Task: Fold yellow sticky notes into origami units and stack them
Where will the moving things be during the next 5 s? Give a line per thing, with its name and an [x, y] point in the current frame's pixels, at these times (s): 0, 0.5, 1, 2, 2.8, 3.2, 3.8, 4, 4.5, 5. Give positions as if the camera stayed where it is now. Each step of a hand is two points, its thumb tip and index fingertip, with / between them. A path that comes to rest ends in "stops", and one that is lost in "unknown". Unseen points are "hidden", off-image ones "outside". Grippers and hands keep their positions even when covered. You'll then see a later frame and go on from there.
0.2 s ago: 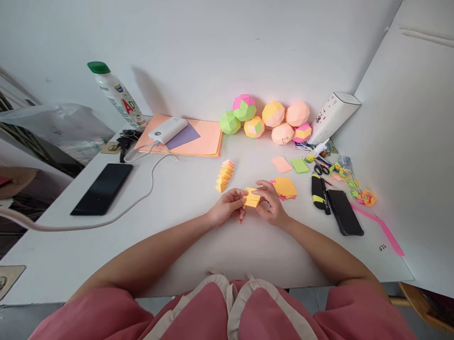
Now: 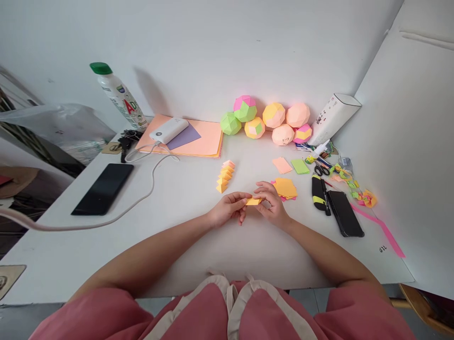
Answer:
yellow sticky note: [253, 201] [253, 205] [253, 212] [256, 199] [249, 199] [253, 198] stops
left hand: [249, 200]/[251, 199] [248, 198]/[247, 211] [251, 205]/[247, 207] [246, 199]/[250, 204] [246, 194]/[245, 202] [251, 207]/[253, 204] [250, 205]/[249, 208] stops
right hand: [256, 204]/[254, 200] [254, 206]/[260, 207] [252, 209]/[259, 208] [260, 202]/[260, 206] [251, 209]/[246, 210] [254, 204]/[253, 206] [255, 204]/[258, 193] [254, 202]/[257, 189] [253, 202]/[254, 202] [254, 202]/[253, 202]

